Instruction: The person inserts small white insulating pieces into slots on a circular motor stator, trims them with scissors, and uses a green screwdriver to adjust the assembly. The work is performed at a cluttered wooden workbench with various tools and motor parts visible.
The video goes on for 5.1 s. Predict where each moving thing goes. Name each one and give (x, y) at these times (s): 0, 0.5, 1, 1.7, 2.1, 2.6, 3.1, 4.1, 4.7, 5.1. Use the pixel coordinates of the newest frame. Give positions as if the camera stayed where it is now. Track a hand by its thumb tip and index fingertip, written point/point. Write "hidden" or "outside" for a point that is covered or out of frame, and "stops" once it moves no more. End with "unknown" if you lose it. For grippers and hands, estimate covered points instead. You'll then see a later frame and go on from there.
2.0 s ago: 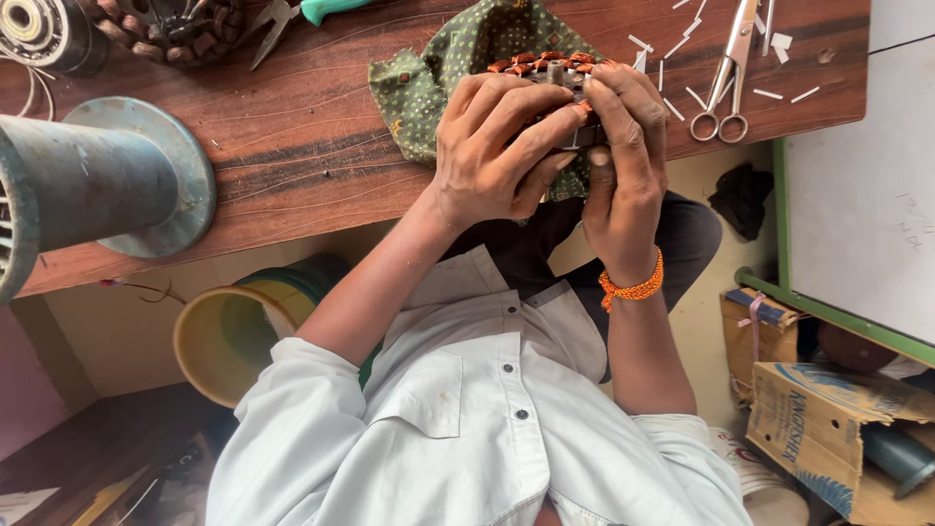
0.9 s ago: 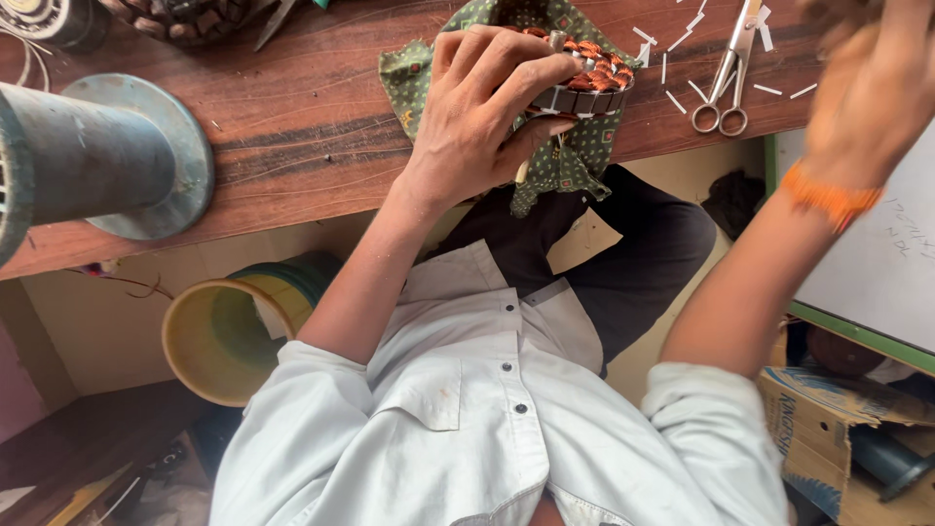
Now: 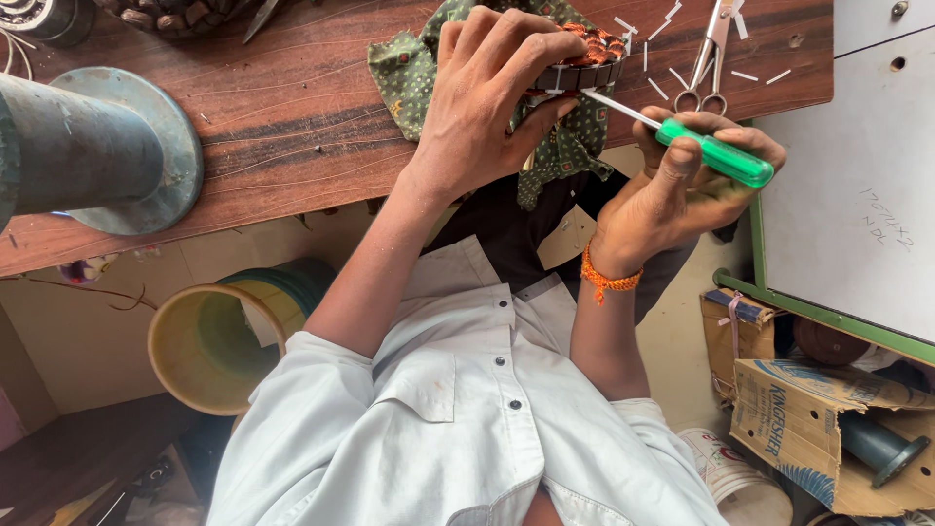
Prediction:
copper-wound motor stator: (567, 57) (571, 60) (594, 59) (616, 73) (592, 77) (604, 73) (612, 71) (612, 97) (617, 111) (636, 120)
green-handled screwdriver: (681, 137) (669, 130) (683, 151) (702, 157) (762, 143) (747, 141) (747, 131) (718, 173) (759, 141) (797, 207)
left hand: (563, 105)/(577, 40) (587, 102)/(588, 39) (589, 112)/(596, 46) (623, 112)/(633, 37) (566, 137)/(595, 36) (583, 128)/(605, 29) (616, 121)/outside (621, 151)/(636, 85) (617, 158)/(643, 96) (645, 162)/(663, 101)
right hand: (681, 135)/(726, 129) (661, 130)/(673, 104) (633, 131)/(656, 116) (669, 148)/(685, 118) (779, 148)/(757, 128) (735, 145)/(746, 112) (715, 132)/(742, 94) (678, 148)/(713, 119) (711, 133)/(745, 82) (775, 198)/(783, 155)

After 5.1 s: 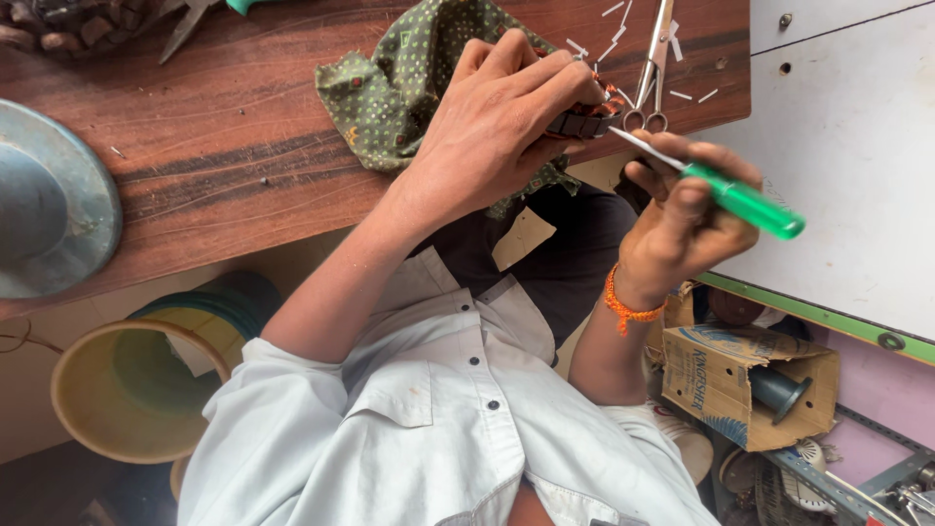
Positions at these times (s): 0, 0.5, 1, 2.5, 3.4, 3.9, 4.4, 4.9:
copper-wound motor stator: (570, 108) (570, 105) (564, 99) (504, 18) (499, 13) (496, 13) (500, 33) (486, 22)
green-handled screwdriver: (710, 183) (670, 127) (670, 121) (603, 103) (665, 48) outside stops
left hand: (580, 148)/(593, 90) (570, 141)/(580, 84) (569, 141)/(577, 82) (496, 48)/outside (497, 61)/outside (488, 54)/outside (485, 76)/(494, 13) (412, 83)/(397, 19)
right hand: (693, 176)/(696, 137) (688, 126)/(669, 99) (667, 126)/(659, 90) (571, 92)/(574, 57) (632, 49)/(629, 23) (588, 1)/outside (507, 82)/(509, 4) (668, 148)/(663, 136)

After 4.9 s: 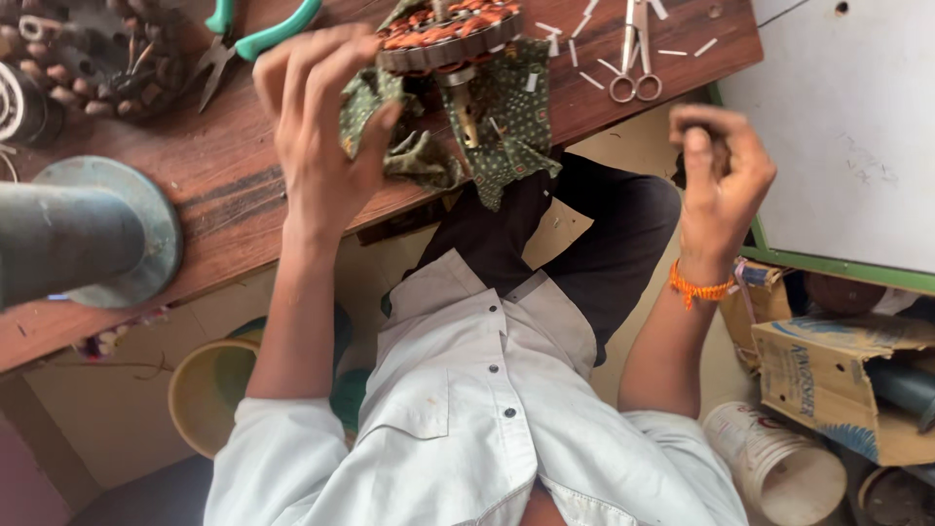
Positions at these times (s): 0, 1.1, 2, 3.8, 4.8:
left hand: (404, 105)/(376, 52) (314, 202)/(285, 193) (352, 200)/(334, 168) (373, 211)/(376, 194) (505, 241)/(501, 234)
right hand: (685, 126)/(680, 115) (538, 96)/(543, 86) (546, 82)/(553, 66) unknown

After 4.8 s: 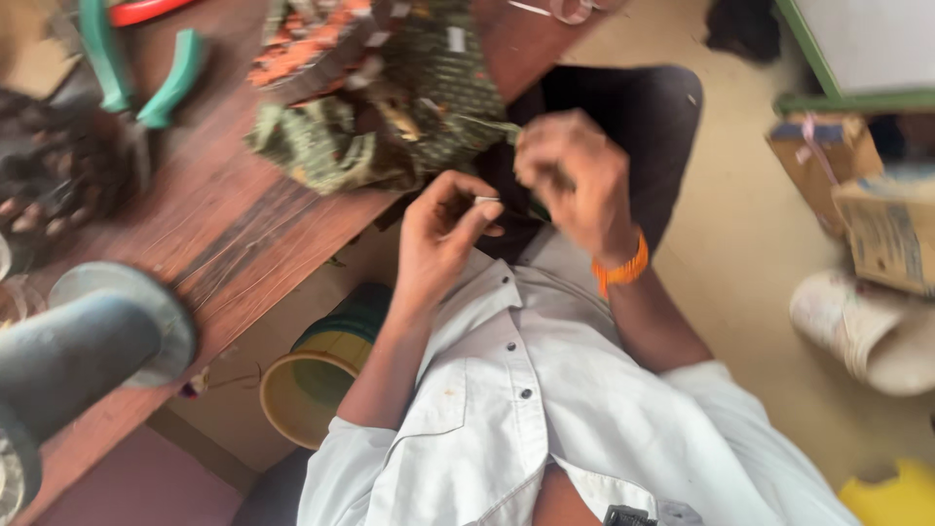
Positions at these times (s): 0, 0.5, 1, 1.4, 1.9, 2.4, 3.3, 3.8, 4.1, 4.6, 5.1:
steel scissors: (570, 7) (605, 47) (636, 83) (658, 109) (527, 184) (522, 180) (644, 164) (628, 171) (639, 206) (494, 182) (476, 180)
small white insulating paper piece: (486, 200) (468, 225) (481, 210) (522, 210) (504, 135) (489, 132) hidden hidden hidden (460, 140) (456, 138)
left hand: (498, 207)/(493, 200) (481, 229)/(479, 223) (494, 208)/(496, 209) (508, 199)/(519, 201) (495, 124)/(497, 122) (478, 115)/(482, 115) (530, 201)/(534, 177) (556, 199)/(552, 188) (558, 187)/(562, 160) (451, 132)/(450, 123) (442, 129)/(443, 126)

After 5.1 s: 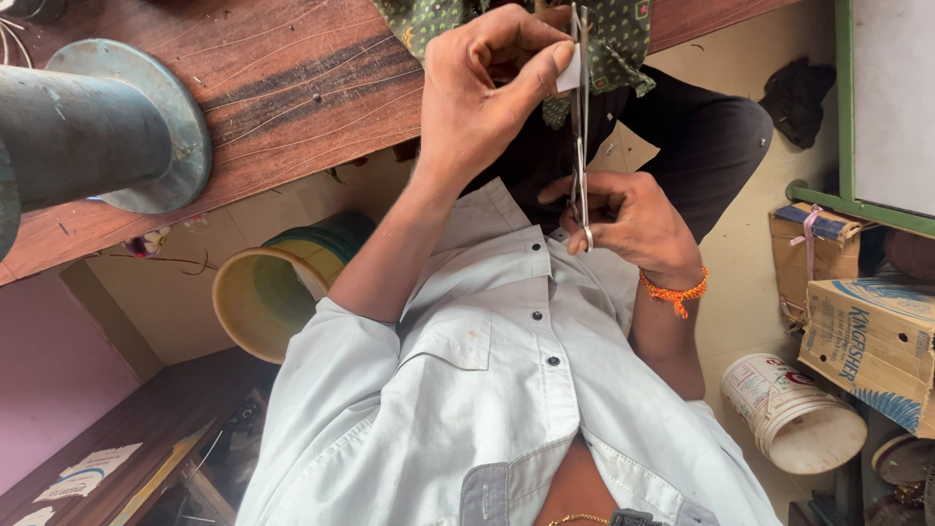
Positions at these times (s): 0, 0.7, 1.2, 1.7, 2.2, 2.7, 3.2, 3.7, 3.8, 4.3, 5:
steel scissors: (581, 117) (668, 108) (582, 143) (583, 147) outside outside outside stops
small white insulating paper piece: (570, 69) (580, 71) (579, 73) (558, 59) (524, 95) (554, 99) (565, 90) (576, 116) (576, 103) (552, 83) (620, 59)
left hand: (563, 52)/(560, 51) (568, 61)/(582, 36) (569, 60)/(575, 56) (551, 47)/(559, 47) (507, 97)/(515, 82) (538, 98)/(539, 95) (550, 91)/(547, 87) (569, 113)/(571, 107) (565, 107)/(567, 103) (533, 88)/(528, 84) (590, 73)/(599, 39)
right hand: (567, 250)/(554, 205) (587, 232)/(577, 168) (555, 263)/(541, 209) (567, 256)/(566, 231) (854, 2)/outside outside (568, 104)/(582, 74) (587, 107)/(596, 106) (583, 98)/(593, 99) (554, 83)/(561, 68) (627, 45)/(642, 26)

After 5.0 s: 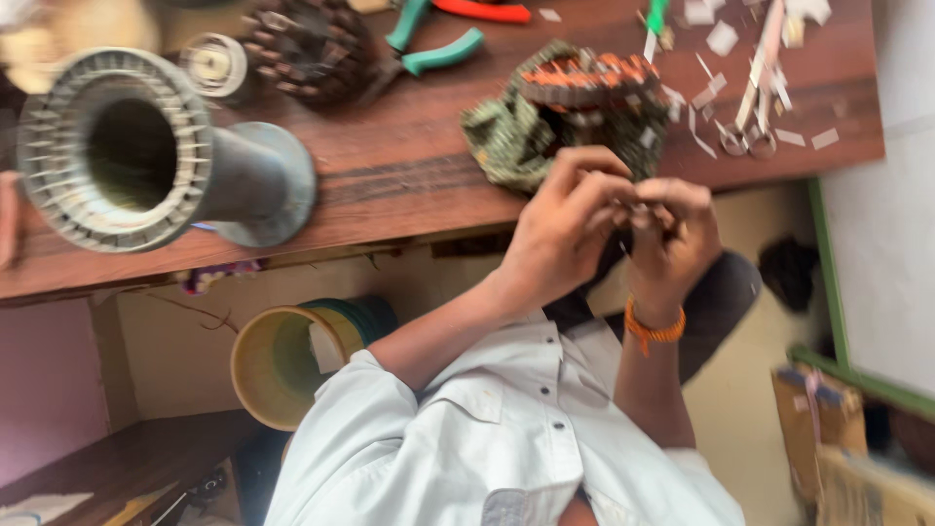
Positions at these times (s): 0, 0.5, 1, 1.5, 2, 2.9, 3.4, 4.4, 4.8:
copper-wound motor stator: (589, 82) (589, 82) (589, 82) (589, 82) (589, 82) (589, 82) (606, 91) (618, 81) (634, 71)
small white insulating paper piece: (638, 207) (620, 199) (608, 208) (610, 201) (605, 199) (581, 251) (665, 153) (616, 141) (674, 122)
left hand: (616, 212)/(625, 191) (605, 208)/(609, 195) (598, 213)/(599, 203) (594, 207)/(599, 199) (592, 207)/(597, 194) (585, 255)/(568, 238) (593, 121)/(607, 62) (614, 120)/(637, 64) (637, 105)/(660, 51)
right hand: (644, 200)/(655, 190) (622, 196)/(638, 196) (602, 209)/(619, 210) (613, 202)/(626, 192) (616, 183)/(619, 190) (596, 247)/(583, 247) (671, 151)/(679, 151) (622, 133)/(637, 135) (676, 115)/(689, 114)

